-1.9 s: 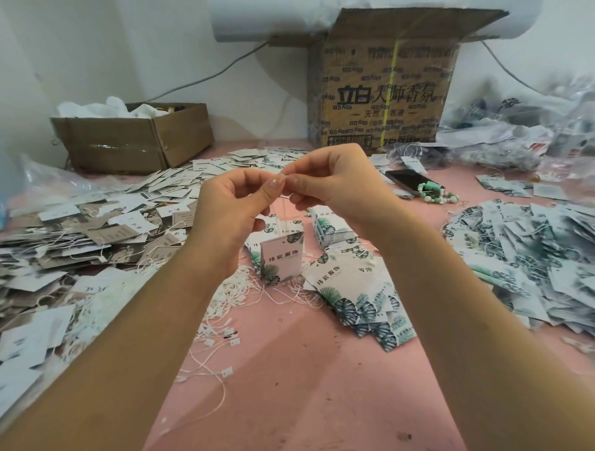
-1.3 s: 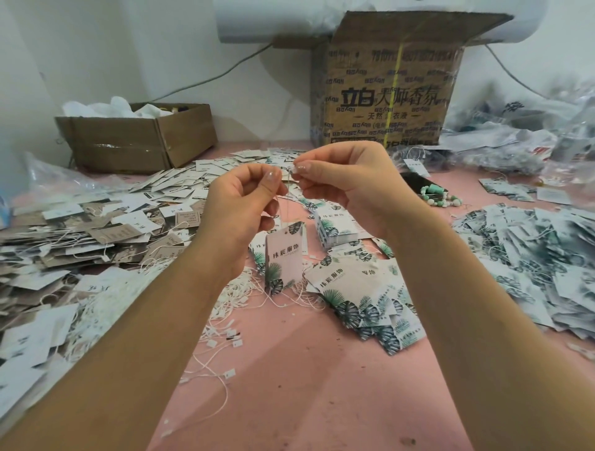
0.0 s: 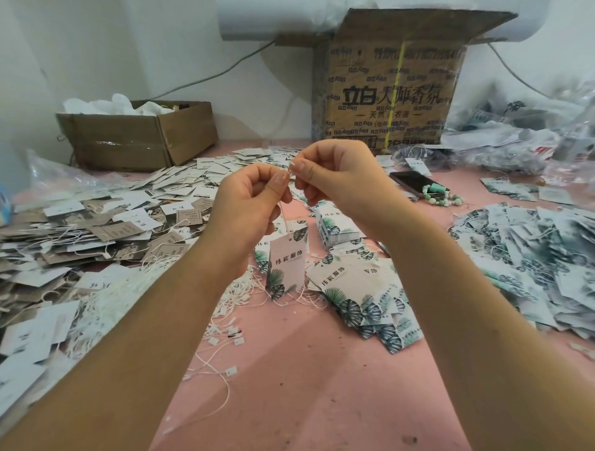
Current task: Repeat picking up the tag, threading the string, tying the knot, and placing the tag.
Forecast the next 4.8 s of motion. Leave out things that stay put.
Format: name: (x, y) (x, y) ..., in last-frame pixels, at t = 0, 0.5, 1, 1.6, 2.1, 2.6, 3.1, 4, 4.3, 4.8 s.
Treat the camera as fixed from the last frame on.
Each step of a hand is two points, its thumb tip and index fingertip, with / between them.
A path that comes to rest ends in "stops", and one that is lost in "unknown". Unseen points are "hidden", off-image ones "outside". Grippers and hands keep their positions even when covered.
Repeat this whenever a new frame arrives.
leaf-print hang tag: (287, 264) (288, 265) (284, 257) (286, 260) (286, 261) (287, 266) (279, 256) (294, 265) (299, 251) (294, 254)
white string with clasp: (284, 204) (285, 204) (283, 198) (283, 200) (282, 201) (284, 203) (288, 173) (301, 170) stops
left hand: (284, 173)/(290, 184) (283, 173)/(289, 184) (279, 171)/(286, 182) (281, 171)/(287, 183) (281, 171)/(286, 183) (282, 174)/(286, 184) (288, 158)/(292, 161) (304, 138)/(309, 148) stops
right hand: (289, 165)/(289, 174) (290, 168)/(291, 179) (287, 166)/(287, 176) (288, 166)/(287, 177) (288, 166)/(285, 175) (286, 171)/(285, 181) (299, 160)/(288, 150) (313, 138)/(312, 132) stops

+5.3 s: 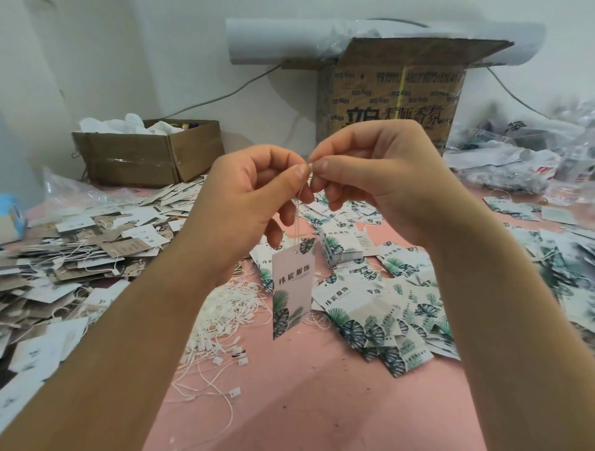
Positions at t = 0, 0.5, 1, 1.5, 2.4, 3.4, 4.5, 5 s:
leaf-print hang tag: (293, 286) (311, 262) (314, 238) (314, 240) (352, 300) stops
white string with clasp: (299, 201) (319, 178) hidden hidden hidden hidden hidden hidden
white string with clasp: hidden hidden hidden hidden hidden (290, 257) (366, 187) hidden
left hand: (306, 170)/(311, 179) (331, 254)/(315, 225) (308, 224)/(309, 214) (300, 230)/(292, 228) (275, 299)/(269, 302) (290, 248)/(289, 260) (271, 281)/(266, 274) (286, 278)/(276, 272)
right hand: (312, 171)/(310, 169) (322, 157)/(320, 155) (316, 224)/(311, 239) (317, 230)/(316, 239) (331, 252)/(339, 261) (290, 250)/(292, 256) (366, 185)/(368, 188) (330, 257)/(340, 239)

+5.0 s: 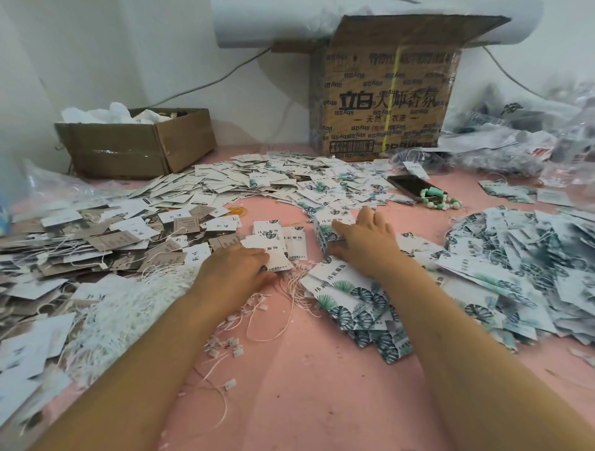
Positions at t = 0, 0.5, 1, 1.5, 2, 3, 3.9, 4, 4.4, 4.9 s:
leaf-print hang tag: (269, 254) (275, 258) (271, 240) (269, 230) (270, 244) (292, 232) (297, 231) (297, 231) (291, 232) (291, 229)
white string with clasp: hidden hidden hidden hidden hidden (294, 191) (296, 184) (296, 184) (299, 182) (301, 179)
left hand: (280, 267)/(269, 261) (273, 245)/(273, 242) (260, 246)/(263, 229) (267, 255)/(258, 216) (259, 218)/(267, 224) (287, 220)/(291, 208) (294, 216)/(294, 197) (296, 215)/(294, 198) (293, 208)/(292, 208) (289, 210)/(282, 209)
right hand: (324, 244)/(334, 227) (336, 223)/(333, 222) (333, 216)/(334, 220) (276, 234)/(271, 228) (285, 212)/(269, 213) (294, 190)/(297, 190) (298, 175)/(303, 181) (292, 182)/(298, 186) (289, 187)/(305, 190) (307, 173)/(312, 179)

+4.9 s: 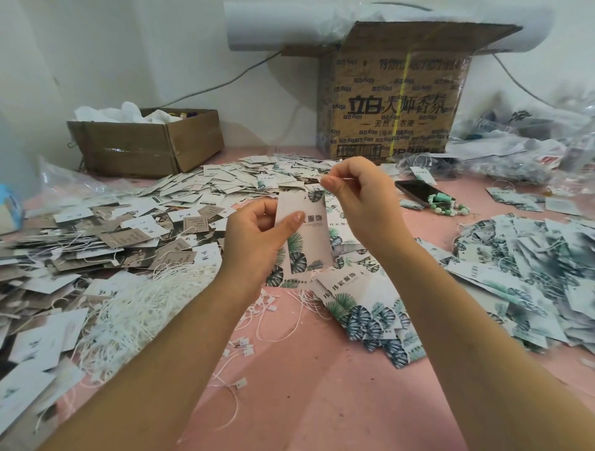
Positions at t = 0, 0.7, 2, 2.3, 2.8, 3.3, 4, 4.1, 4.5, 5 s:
leaf-print hang tag: (305, 232) (295, 232) (277, 240) (263, 236) (293, 257) (289, 277) (293, 271) (292, 272) (291, 275) (298, 257)
white string with clasp: (314, 182) (303, 198) (291, 202) (299, 204) (308, 207) (297, 219) (298, 219) (299, 219) (295, 219) (306, 200)
left hand: (301, 213)/(294, 212) (297, 209)/(302, 195) (259, 202)/(259, 202) (245, 197)/(244, 194) (286, 203)/(285, 193) (298, 203)/(301, 198) (298, 205)/(304, 203) (298, 205)/(304, 203) (299, 202)/(292, 199) (339, 274)/(313, 213)
right hand: (320, 177)/(325, 182) (307, 192)/(303, 196) (313, 196)/(320, 209) (346, 203)/(338, 201) (329, 181)/(328, 184) (296, 197)/(299, 200) (297, 198)/(295, 195) (297, 200)/(301, 199) (291, 197)/(292, 201) (310, 175)/(310, 193)

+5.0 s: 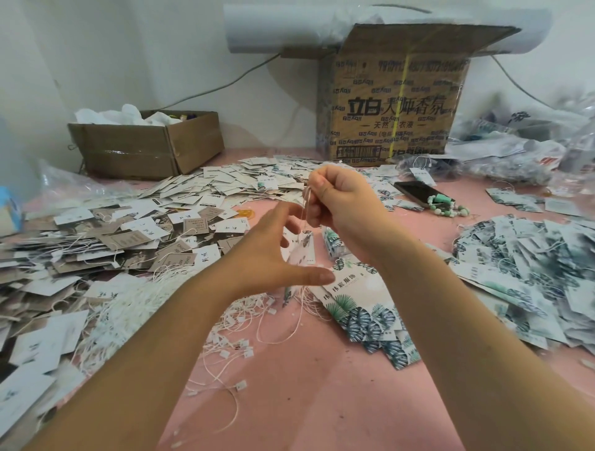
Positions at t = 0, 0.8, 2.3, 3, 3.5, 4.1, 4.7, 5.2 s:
leaf-print hang tag: (297, 259) (302, 234) (368, 296) stops
white string with clasp: (306, 202) (329, 196) hidden hidden hidden hidden hidden hidden
white string with clasp: hidden hidden hidden (310, 233) (366, 196) hidden hidden hidden
left hand: (338, 275)/(313, 214) (292, 221)/(293, 207) (294, 297)/(297, 300) (306, 246)/(306, 247) (292, 256)/(289, 258) (291, 272)/(276, 264) (270, 270)/(270, 269) (289, 266)/(283, 255)
right hand: (309, 176)/(309, 195) (337, 195)/(327, 193) (360, 255)/(374, 259) (319, 207)/(317, 218) (367, 196)/(372, 197) (334, 249)/(339, 234) (354, 235)/(344, 233) (342, 247)/(340, 235)

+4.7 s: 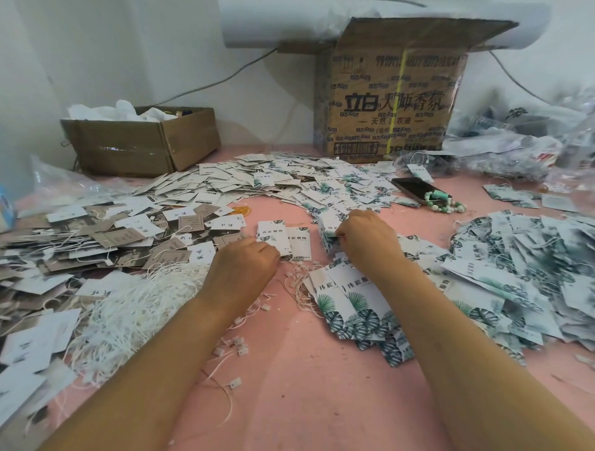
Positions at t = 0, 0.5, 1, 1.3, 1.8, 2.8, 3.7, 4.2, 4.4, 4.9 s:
leaf-print hang tag: (277, 257) (273, 251) (268, 250) (267, 245) (265, 244) (263, 237) (260, 241) (286, 242) (293, 239) (294, 236)
white string with clasp: hidden hidden hidden hidden hidden (298, 210) (267, 222) (298, 202) (297, 195) (292, 196)
left hand: (266, 266)/(266, 266) (285, 263)/(278, 251) (277, 274)/(249, 224) (272, 269)/(253, 225) (250, 249)/(262, 226) (259, 254)/(258, 233) (254, 223)/(261, 232) (274, 215)/(286, 223) (284, 210)/(289, 201) (277, 209)/(295, 204)
right hand: (350, 232)/(340, 229) (338, 243)/(336, 231) (280, 261)/(283, 240) (281, 258)/(279, 249) (279, 250)/(275, 243) (302, 211)/(299, 208) (295, 226)/(268, 215) (302, 196)/(299, 200) (300, 186)/(299, 193) (294, 191)/(301, 193)

